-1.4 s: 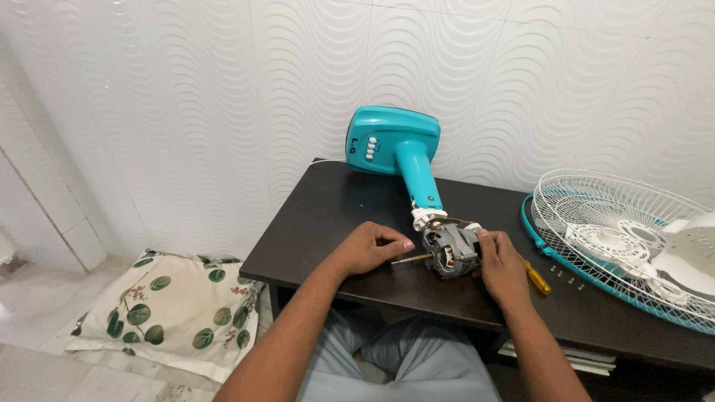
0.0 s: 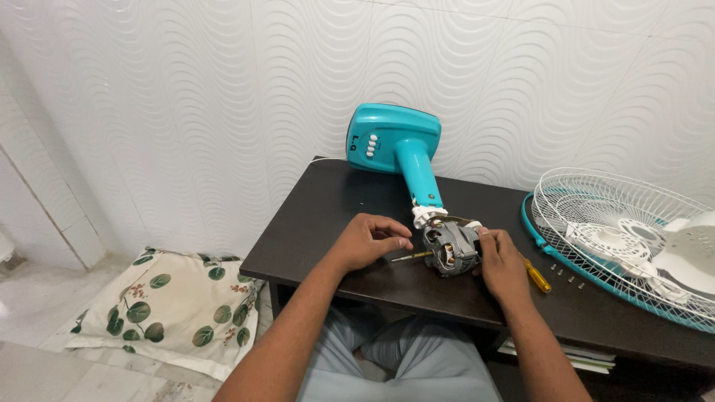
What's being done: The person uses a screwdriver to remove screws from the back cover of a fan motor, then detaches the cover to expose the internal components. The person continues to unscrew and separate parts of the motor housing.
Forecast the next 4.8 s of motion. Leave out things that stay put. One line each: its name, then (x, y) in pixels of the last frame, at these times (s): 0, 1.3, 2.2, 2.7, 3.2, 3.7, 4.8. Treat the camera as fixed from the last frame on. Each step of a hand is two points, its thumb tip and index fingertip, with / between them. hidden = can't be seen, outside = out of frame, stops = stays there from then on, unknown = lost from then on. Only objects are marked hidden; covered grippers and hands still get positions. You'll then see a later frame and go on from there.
left hand: (402, 241)/(407, 235) (391, 232)/(394, 220) (411, 250)/(418, 248) (411, 248)/(409, 251) (414, 250)/(399, 264) (411, 243)/(406, 250) (412, 260)/(411, 258)

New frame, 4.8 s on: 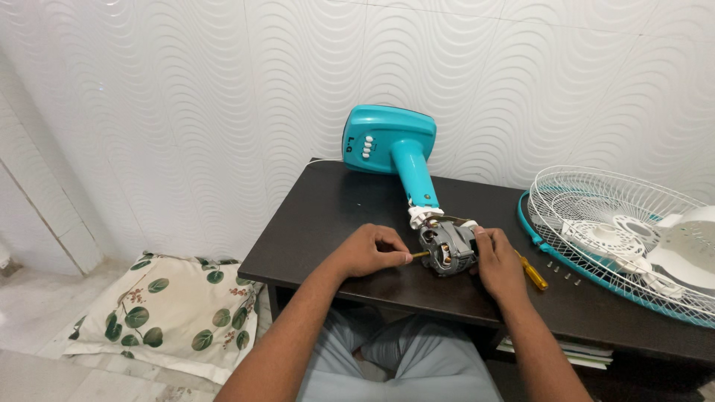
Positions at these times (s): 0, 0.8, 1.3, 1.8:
left hand: (408, 260)/(407, 258) (388, 254)/(405, 253) (382, 259)/(394, 268) (383, 256)/(396, 263)

